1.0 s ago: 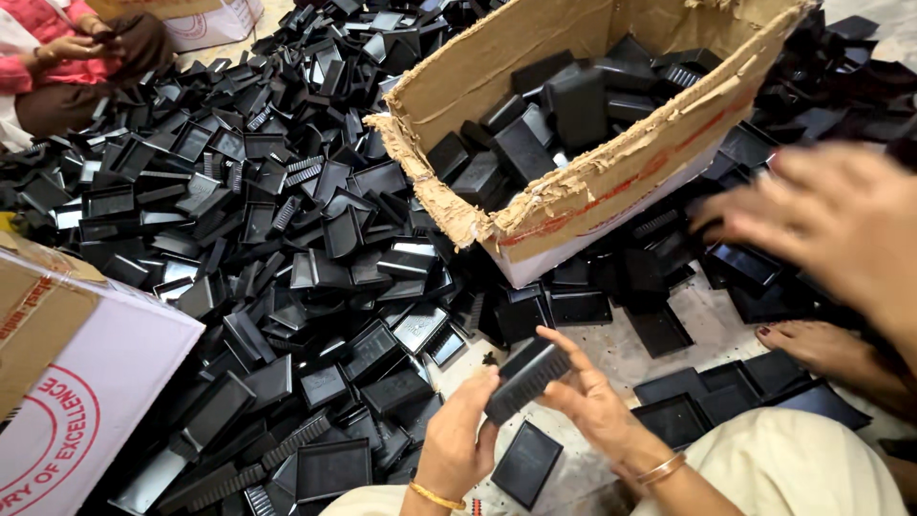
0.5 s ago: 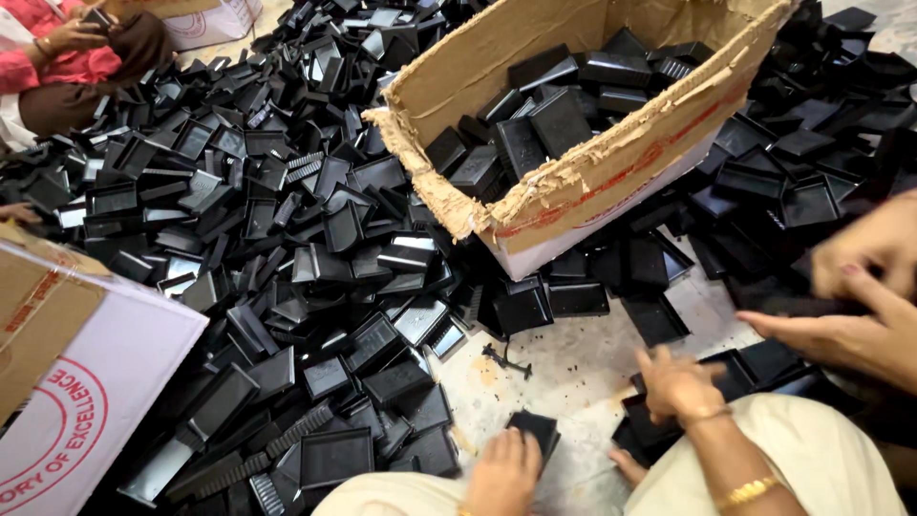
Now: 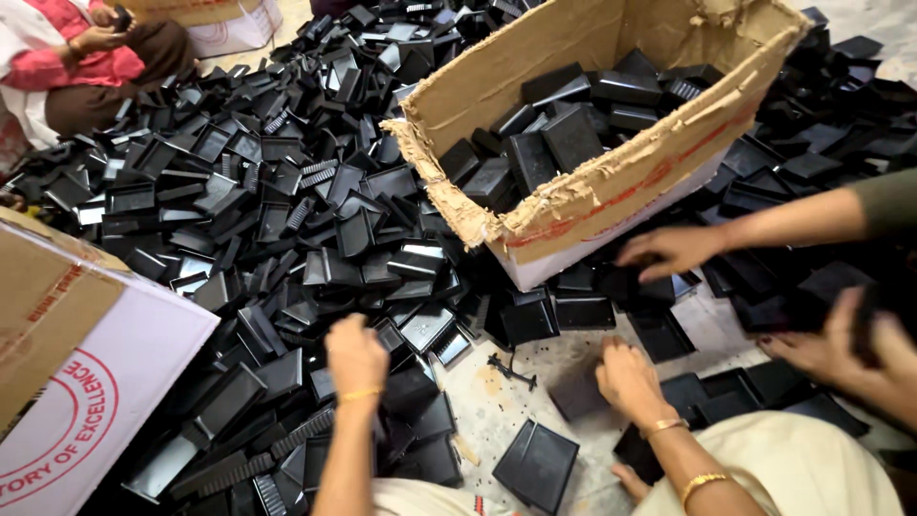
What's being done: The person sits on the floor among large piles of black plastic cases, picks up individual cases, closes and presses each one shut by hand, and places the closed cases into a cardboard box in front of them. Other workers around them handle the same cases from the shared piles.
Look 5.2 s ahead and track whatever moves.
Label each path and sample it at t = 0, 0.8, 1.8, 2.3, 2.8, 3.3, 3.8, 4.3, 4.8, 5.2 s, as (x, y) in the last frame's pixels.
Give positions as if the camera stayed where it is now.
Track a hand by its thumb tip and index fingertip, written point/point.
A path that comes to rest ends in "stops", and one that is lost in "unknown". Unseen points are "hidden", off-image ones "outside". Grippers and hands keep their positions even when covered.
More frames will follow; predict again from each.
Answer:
black plastic case: hidden (463, 381) (509, 396) (519, 389) (570, 477) stops
black plastic case half: (580, 390) (544, 380) (529, 385) (519, 389) (570, 477) stops
black plastic case: (583, 311) (583, 311) (583, 311) (583, 311) (583, 311) (575, 321) (525, 400) (534, 410) (535, 392) (513, 402)
left hand: (372, 323)/(363, 304) (435, 376)/(438, 361) (523, 445)/(519, 383) (509, 424)/(501, 391) (483, 421)/(483, 384) (346, 332)/(310, 299) (523, 452)/(517, 391) (523, 464)/(524, 409) (498, 430)/(499, 384) (491, 420)/(488, 399)
right hand: (596, 357)/(600, 333) (558, 402)/(556, 332) (536, 418)/(537, 340) (558, 389)/(543, 360) (602, 354)/(605, 322) (577, 349)/(581, 305) (553, 435)/(534, 354) (560, 448)/(536, 356) (556, 398)/(549, 334) (558, 438)/(562, 380)

